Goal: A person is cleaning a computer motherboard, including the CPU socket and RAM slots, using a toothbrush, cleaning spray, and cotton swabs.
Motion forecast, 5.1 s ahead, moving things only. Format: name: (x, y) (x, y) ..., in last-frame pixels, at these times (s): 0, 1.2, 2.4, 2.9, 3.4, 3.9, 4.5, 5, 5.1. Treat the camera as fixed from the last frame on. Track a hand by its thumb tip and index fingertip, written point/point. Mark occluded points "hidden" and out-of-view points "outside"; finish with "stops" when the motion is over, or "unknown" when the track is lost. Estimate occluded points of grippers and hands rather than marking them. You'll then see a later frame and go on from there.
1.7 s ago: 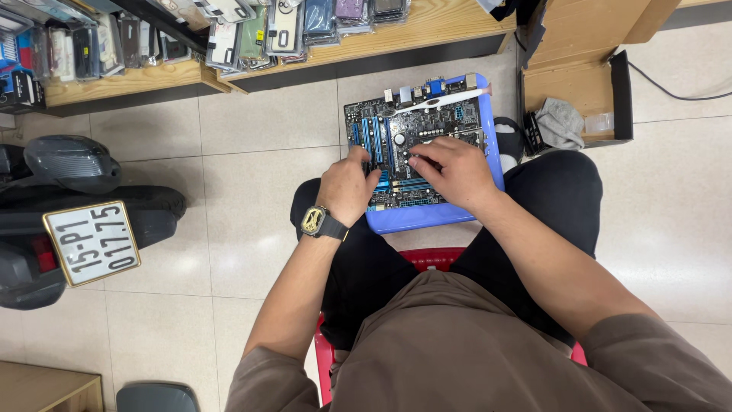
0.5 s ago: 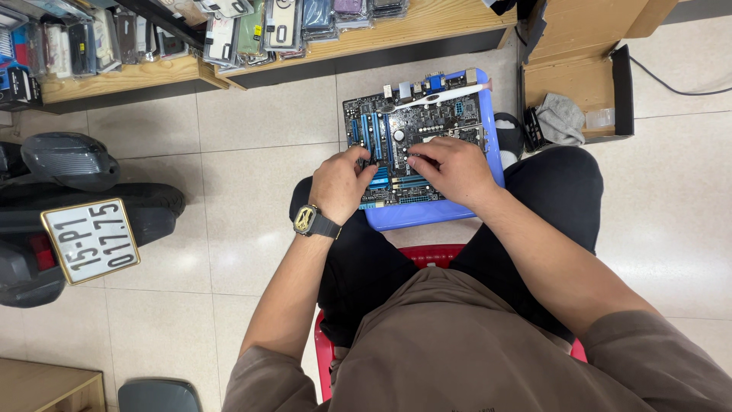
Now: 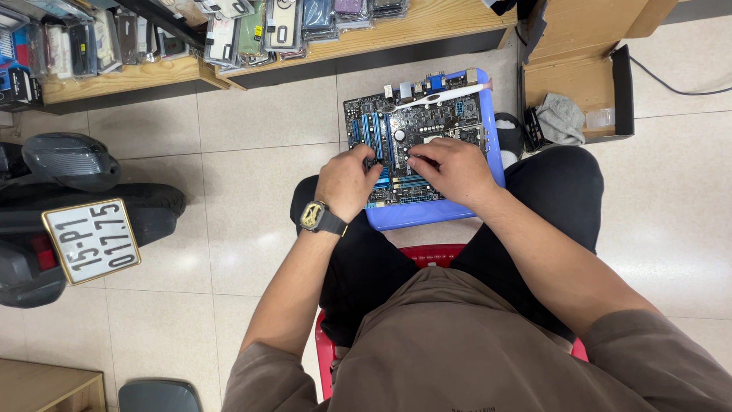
white and pink toothbrush: (440, 96) (440, 96) (440, 96) (440, 96) (440, 96) (464, 91) (368, 115) (329, 131) (329, 130)
yellow spray can: hidden hidden (557, 219) (464, 217) (524, 225) (524, 220) (486, 227) (456, 224) (458, 225)
left hand: (378, 167)/(372, 157) (332, 185)/(337, 207) (436, 255)/(431, 223) (477, 261)/(432, 208) (447, 149)/(449, 143) (445, 91)/(445, 86) (367, 112)/(357, 95) (329, 128)/(310, 108) (331, 127)/(312, 106)
right hand: (413, 158)/(409, 152) (586, 203)/(598, 192) (599, 213)/(596, 123) (466, 218)/(544, 145) (536, 200)/(573, 127) (542, 200)/(549, 128) (467, 230)/(495, 143) (422, 221)/(421, 156) (425, 221)/(423, 158)

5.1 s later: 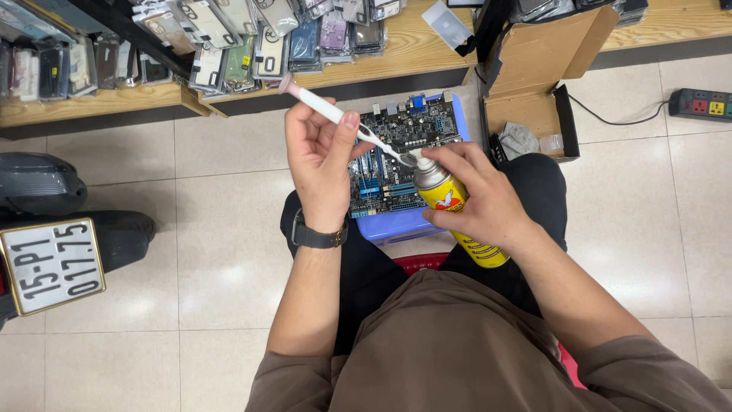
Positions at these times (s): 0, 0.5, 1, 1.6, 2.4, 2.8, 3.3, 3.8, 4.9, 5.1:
white and pink toothbrush: (347, 121) (353, 116) (355, 117) (362, 117) (366, 120) (356, 115) (352, 136) (379, 154) (463, 176) (440, 185)
yellow spray can: (459, 213) (465, 212) (467, 212) (466, 211) (462, 213) (467, 207) (651, 177) hidden hidden hidden
left hand: (350, 118)/(331, 101) (360, 113)/(336, 98) (363, 113)/(339, 99) (375, 115)/(351, 101) (380, 120)/(358, 105) (367, 115)/(343, 100) (355, 147)/(340, 138) (390, 175)/(391, 171) (459, 205)/(472, 205) (446, 214)/(455, 213)
right hand: (426, 213)/(426, 152) (432, 214)/(433, 152) (433, 213)/(436, 151) (431, 213)/(437, 151) (431, 211)/(438, 152) (438, 203)/(449, 143) (680, 149)/(702, 139) (557, 225)/(575, 213) (486, 191)/(486, 182) (449, 199)/(441, 199)

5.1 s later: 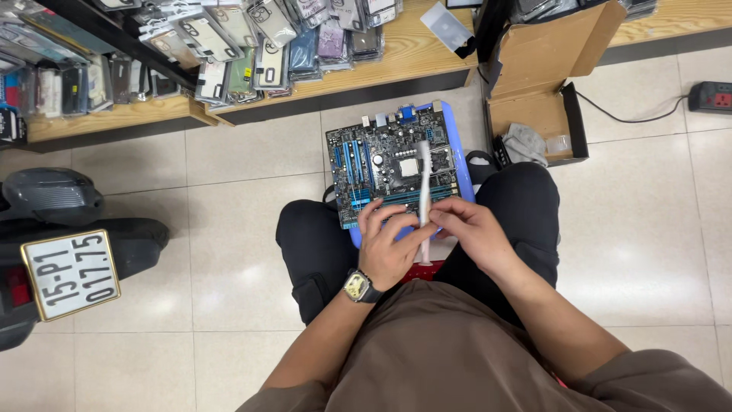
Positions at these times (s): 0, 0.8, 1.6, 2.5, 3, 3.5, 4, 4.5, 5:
white and pink toothbrush: (424, 199) (456, 174) (454, 173) (431, 170) (450, 169) (436, 216) (438, 226) (433, 228) (424, 226)
square CPU chip: (408, 167) (408, 167) (409, 168) (415, 193) (428, 195) (399, 202) (395, 214) (393, 220) (374, 204)
left hand: (427, 230)/(437, 228) (406, 179)/(402, 158) (406, 179)/(403, 164) (419, 199)/(409, 176) (427, 208)/(426, 174) (393, 209)/(405, 178) (380, 224)/(404, 190) (380, 226)/(403, 195) (362, 215)/(384, 181)
right hand: (435, 213)/(428, 212) (457, 183)/(453, 182) (454, 182)/(451, 181) (426, 190)/(436, 180) (442, 190)/(452, 185) (448, 233)/(440, 211) (452, 249)/(439, 229) (446, 248)/(432, 226) (438, 247)/(425, 227)

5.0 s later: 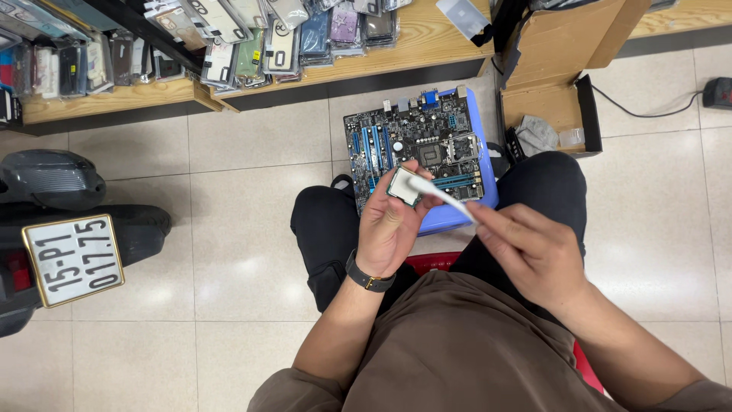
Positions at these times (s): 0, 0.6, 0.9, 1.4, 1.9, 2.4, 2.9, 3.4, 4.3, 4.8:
white and pink toothbrush: (463, 209) (476, 199) (464, 199) (473, 204) (463, 203) (456, 224) (452, 220) (459, 173) (459, 181) (459, 204)
square CPU chip: (405, 187) (413, 181) (419, 188) (409, 184) (409, 185) (404, 173) (403, 171) (421, 174) (416, 188) (407, 186)
left hand: (394, 197)/(415, 163) (399, 193)/(421, 158) (406, 194)/(428, 160) (400, 196)/(418, 163) (396, 195)/(417, 161) (392, 188)/(402, 147) (391, 184)/(401, 146) (405, 184)/(417, 165) (430, 209)/(420, 163) (413, 206)/(412, 163)
right hand: (476, 231)/(465, 210) (488, 220)/(479, 197) (480, 216)/(469, 194) (486, 218)/(476, 195) (477, 219)/(468, 194) (470, 236)/(461, 211) (469, 233)/(460, 210) (469, 198)/(468, 169) (467, 202)/(459, 177) (463, 223)/(454, 204)

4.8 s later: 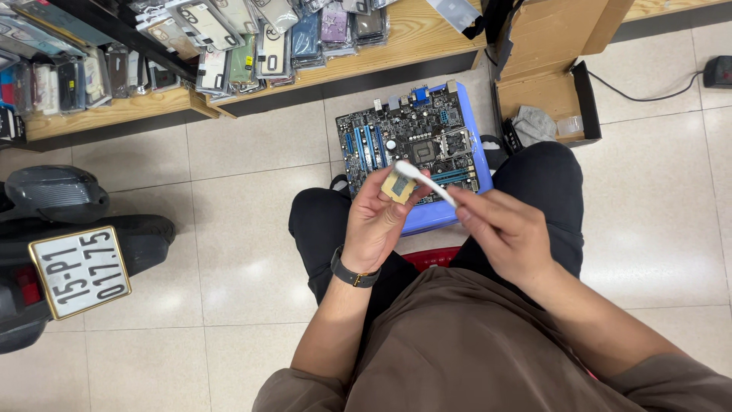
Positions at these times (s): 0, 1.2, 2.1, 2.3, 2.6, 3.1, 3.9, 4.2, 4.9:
white and pink toothbrush: (450, 200) (441, 209) (437, 170) (428, 169) (440, 159) (451, 194) (447, 210) (455, 194) (447, 204)
square CPU chip: (398, 185) hidden (412, 181) (414, 180) (422, 182) (392, 179) (391, 182) (393, 184) (406, 195)
left hand: (405, 205)/(402, 162) (412, 200)/(409, 180) (396, 185)/(403, 151) (399, 187)/(403, 152) (411, 192)/(418, 158) (381, 188)/(398, 156) (378, 193)/(390, 156) (380, 194)/(392, 158) (394, 202)/(403, 167)
right hand: (455, 219)/(445, 201) (455, 221)/(443, 205) (415, 206)/(435, 165) (410, 197)/(425, 165) (420, 199)/(431, 168) (462, 195)/(449, 179) (455, 216)/(445, 199) (464, 210)/(457, 193) (456, 212)/(449, 194)

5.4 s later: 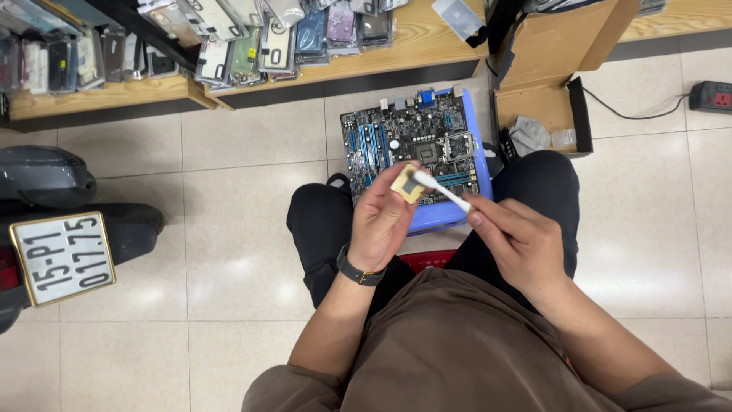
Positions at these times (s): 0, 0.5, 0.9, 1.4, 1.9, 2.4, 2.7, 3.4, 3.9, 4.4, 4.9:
white and pink toothbrush: (463, 205) (451, 212) (458, 207) (453, 204) (457, 214) (456, 203) (458, 204) (457, 199) (449, 208) (461, 191) (447, 203)
left hand: (398, 194)/(409, 162) (403, 194)/(418, 163) (397, 191)/(409, 160) (396, 189)/(408, 159) (392, 187)/(405, 157) (387, 184)/(399, 153) (391, 189)/(404, 158) (389, 186)/(402, 158) (398, 185)/(412, 157) stops
right hand: (470, 215)/(464, 198) (459, 220)/(453, 203) (465, 218)/(458, 202) (461, 216)/(455, 199) (464, 221)/(457, 204) (463, 212)/(456, 197) (464, 215)/(458, 198) (462, 211)/(455, 197) (457, 216)/(452, 200) (466, 204)/(460, 188) (453, 210)/(445, 195)

